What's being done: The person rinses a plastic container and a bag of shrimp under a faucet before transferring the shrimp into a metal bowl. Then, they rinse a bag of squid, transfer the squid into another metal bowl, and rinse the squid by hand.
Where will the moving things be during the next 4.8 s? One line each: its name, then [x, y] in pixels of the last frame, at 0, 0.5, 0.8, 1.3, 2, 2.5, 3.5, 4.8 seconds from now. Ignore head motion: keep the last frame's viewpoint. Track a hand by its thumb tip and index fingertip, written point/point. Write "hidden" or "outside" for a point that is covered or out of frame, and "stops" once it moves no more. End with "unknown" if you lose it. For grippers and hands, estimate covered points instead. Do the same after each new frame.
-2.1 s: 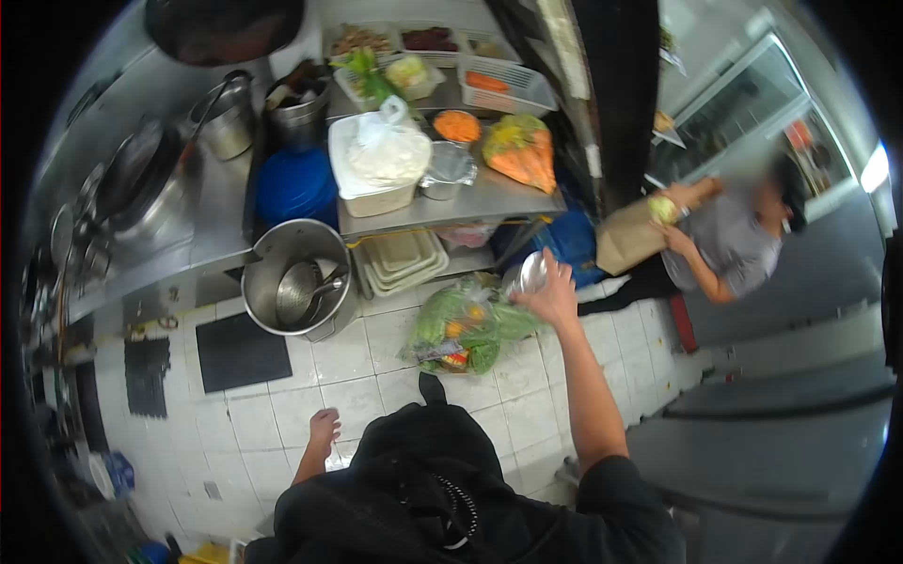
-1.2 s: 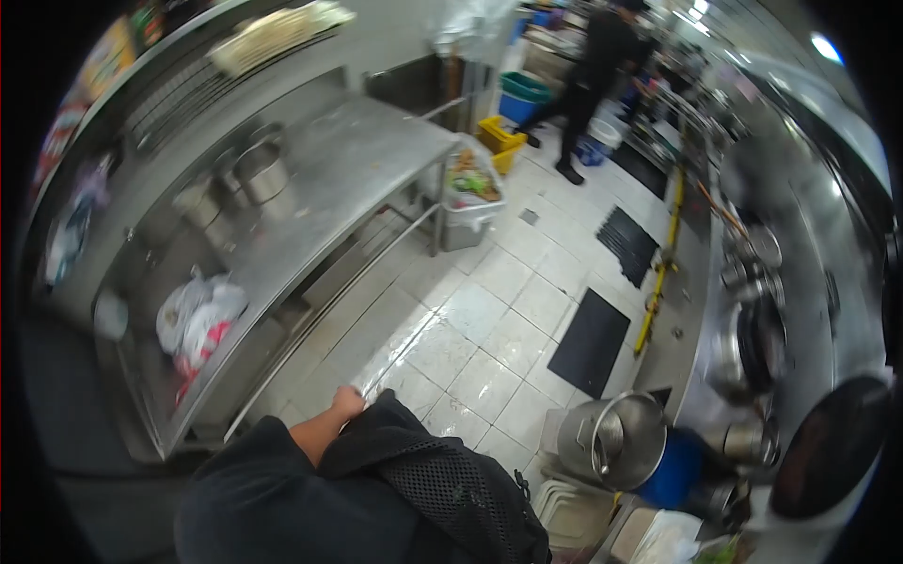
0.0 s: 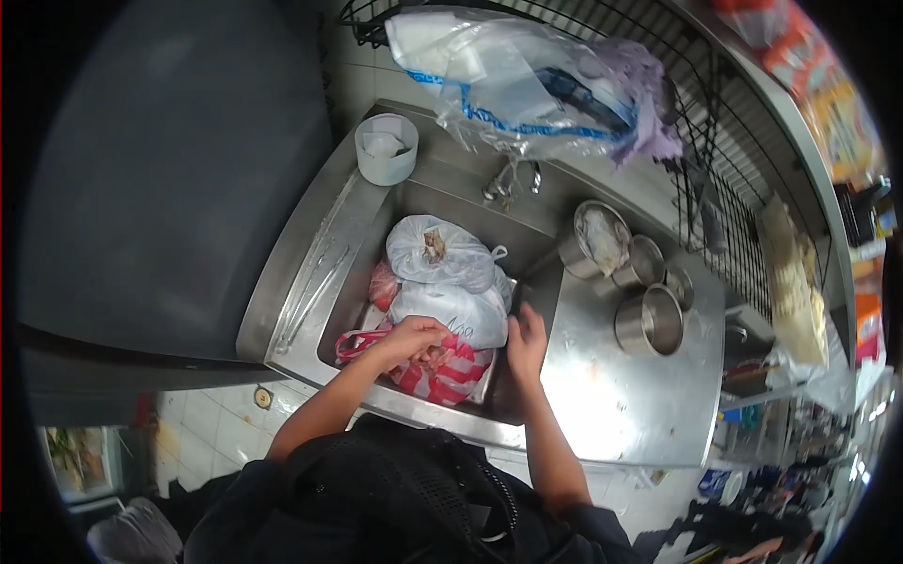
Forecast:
translucent plastic container: [387, 149] [387, 149] [387, 149] [387, 149] [389, 146] [474, 243] [492, 264] [478, 258]
white dishcloth: [384, 144] [384, 144] [384, 144] [384, 144] [384, 144] [475, 230] [488, 256] [477, 251]
left hand: [445, 334]/[450, 339] [407, 295]/[411, 298] [475, 255]/[478, 250] [529, 199]/[524, 204] [400, 147]/[409, 167] [449, 260]/[454, 265] [474, 279]/[480, 282] [462, 280]/[467, 282]
right hand: [512, 321]/[526, 305] [487, 244]/[488, 224] [502, 220]/[500, 220] [526, 211]/[510, 206] [513, 194]/[513, 196] [504, 233]/[508, 226] [498, 253]/[502, 255] [495, 247]/[493, 232]

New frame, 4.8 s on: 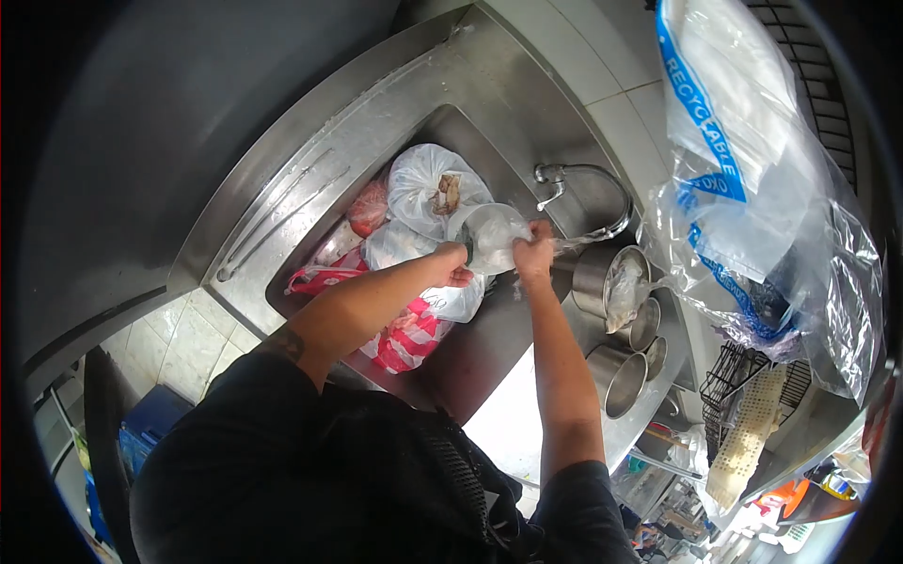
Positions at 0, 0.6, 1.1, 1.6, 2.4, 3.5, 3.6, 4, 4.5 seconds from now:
white dishcloth: [499, 240] [503, 240] [497, 228] [500, 223] [492, 225] [484, 223] [484, 225] [487, 226] [478, 245]
left hand: [465, 258]/[468, 260] [466, 253]/[471, 259] [468, 255]/[471, 258] [469, 252]/[468, 255] [460, 241]/[464, 212] [461, 232]/[461, 224] stops
right hand: [520, 241]/[525, 223] [526, 222]/[533, 223] [524, 220]/[518, 215] [510, 218]/[529, 223] [495, 214]/[501, 216] [499, 237]/[503, 224] [502, 239]/[505, 227] [504, 233]/[508, 217] [489, 256]/[492, 233]

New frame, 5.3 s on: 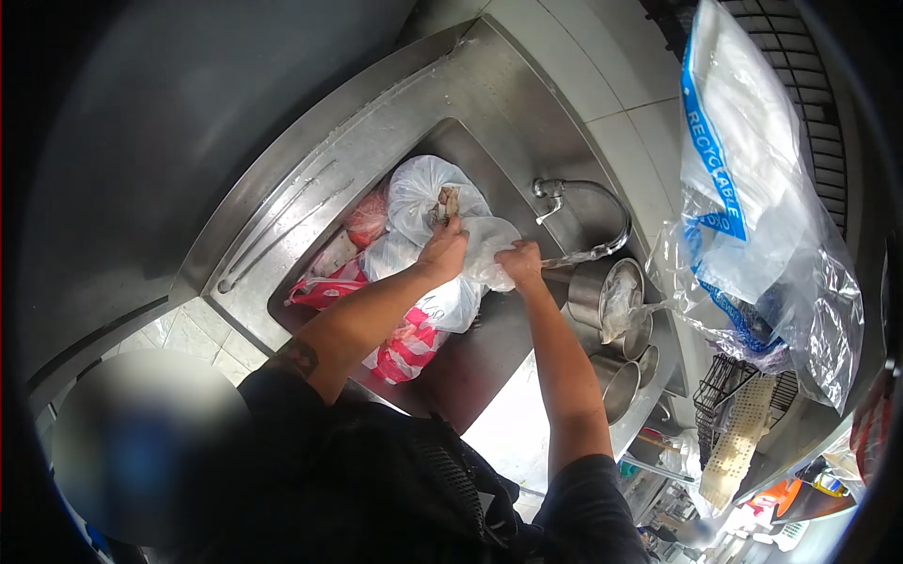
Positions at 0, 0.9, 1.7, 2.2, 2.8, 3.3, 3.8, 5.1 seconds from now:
translucent plastic container: [487, 251] [489, 250] [486, 249] [488, 262] [472, 285] [466, 287] [467, 300] [468, 302]
white dishcloth: [491, 262] [487, 255] [495, 272] [497, 290] [468, 321] [468, 323] [471, 331] [480, 318]
left hand: [457, 250]/[463, 238] [475, 257]/[462, 243] [461, 263]/[463, 235] [455, 258]/[463, 236] [437, 286]/[442, 259] [435, 288]/[434, 289] [439, 290]/[441, 293] [443, 294]/[443, 294]
right hand: [499, 257]/[515, 243] [483, 239]/[485, 238] [509, 275]/[517, 263] [512, 295]/[513, 283] [489, 322]/[486, 311] [487, 318]/[492, 314] [475, 338]/[494, 330] [499, 317]/[504, 315]

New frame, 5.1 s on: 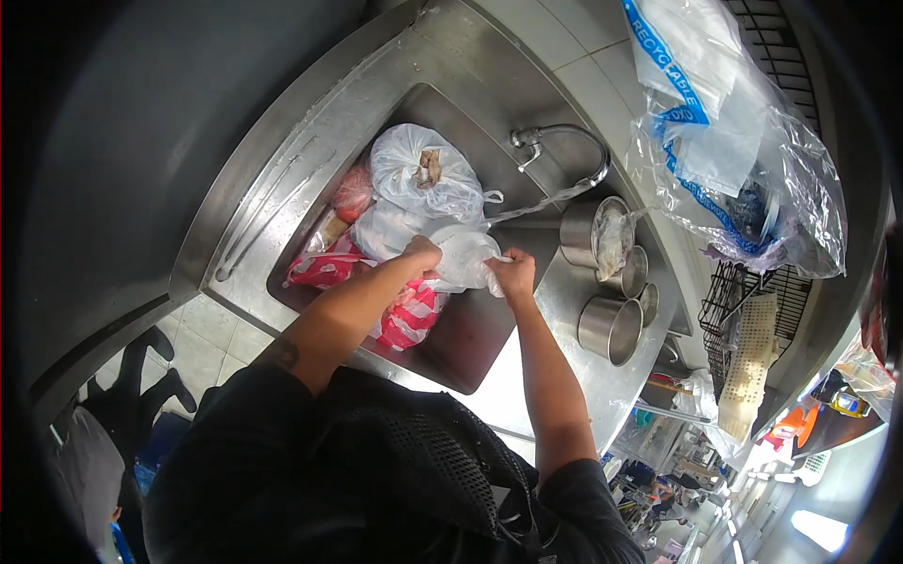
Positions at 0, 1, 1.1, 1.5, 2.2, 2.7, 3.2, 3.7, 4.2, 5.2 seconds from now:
translucent plastic container: [463, 257] [460, 257] [460, 257] [450, 236] [429, 47] [437, 58] stops
white dishcloth: [477, 269] [455, 260] [456, 260] [464, 229] hidden hidden hidden hidden hidden hidden
bag of shrimp: [612, 240] [612, 240] [612, 240] [612, 240] [612, 240] [612, 240] [612, 240] [617, 240] [618, 243] [524, 202]
left hand: [437, 252]/[437, 253] [432, 248]/[436, 252] [433, 249]/[438, 253] [409, 257]/[415, 254] [411, 65]/[414, 71] [536, 192]/[533, 204] [570, 198]/[545, 197] [562, 221]/[550, 220] [558, 208]/[551, 210] [536, 189]/[529, 179]
right hand: [495, 265]/[499, 262] [464, 258]/[471, 247] [465, 257]/[472, 248] [529, 280]/[530, 273] [531, 198]/[527, 193] [540, 170]/[537, 176] [574, 214]/[555, 203] [618, 239]/[632, 239] [650, 248]/[643, 246] [575, 229]/[563, 213]

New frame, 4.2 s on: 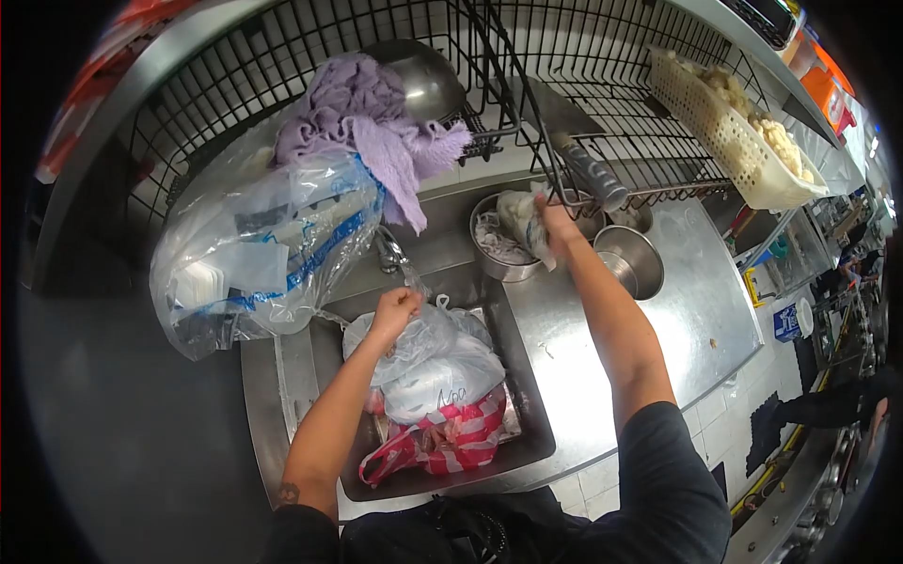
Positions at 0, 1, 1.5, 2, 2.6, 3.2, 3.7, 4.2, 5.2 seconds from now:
bag of shrimp: [525, 224] [423, 304] [418, 322] [443, 319] [530, 316] stops
large steel pot: [631, 262] [631, 262] [631, 262] [631, 262] [631, 262] [622, 268] [547, 290] [416, 310] [707, 178]
left hand: [419, 295]/[422, 299] [411, 293]/[409, 287] [397, 317]/[407, 320] [423, 296]/[412, 295] [422, 278]/[426, 287] [418, 270]/[422, 275] [430, 257]/[432, 274] [396, 334]/[389, 333] [453, 297]/[449, 309]
right hand: [535, 199]/[533, 203] [455, 284]/[441, 283] [421, 312]/[434, 299] [454, 303]/[452, 305] [556, 312]/[554, 319] [625, 305]/[633, 298] [579, 351]/[590, 340] [461, 350]/[464, 340] [737, 274]/[727, 256]

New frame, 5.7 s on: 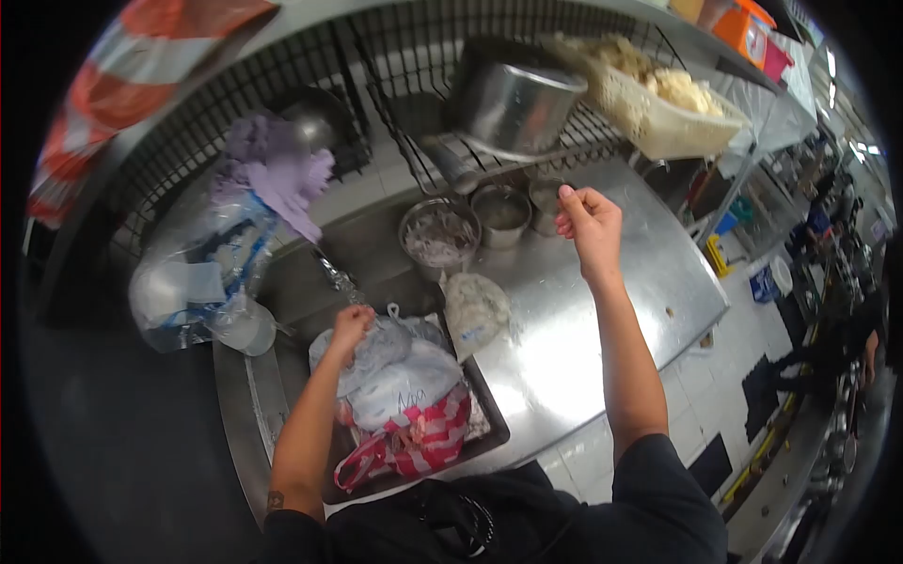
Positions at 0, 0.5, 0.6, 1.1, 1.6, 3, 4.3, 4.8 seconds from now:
left hand: [372, 311]/[374, 315] [356, 274]/[358, 281] [362, 273]/[366, 281] [366, 316]/[370, 319] [362, 311]/[369, 314] [357, 328]/[360, 328] [364, 302]/[367, 304] [371, 292]/[372, 292]
right hand: [562, 190]/[557, 209] [510, 218]/[508, 215] [505, 208]/[501, 201] [509, 246]/[504, 234] [523, 230]/[519, 226] [546, 205]/[548, 195] [570, 189]/[568, 184] [549, 216]/[547, 206]

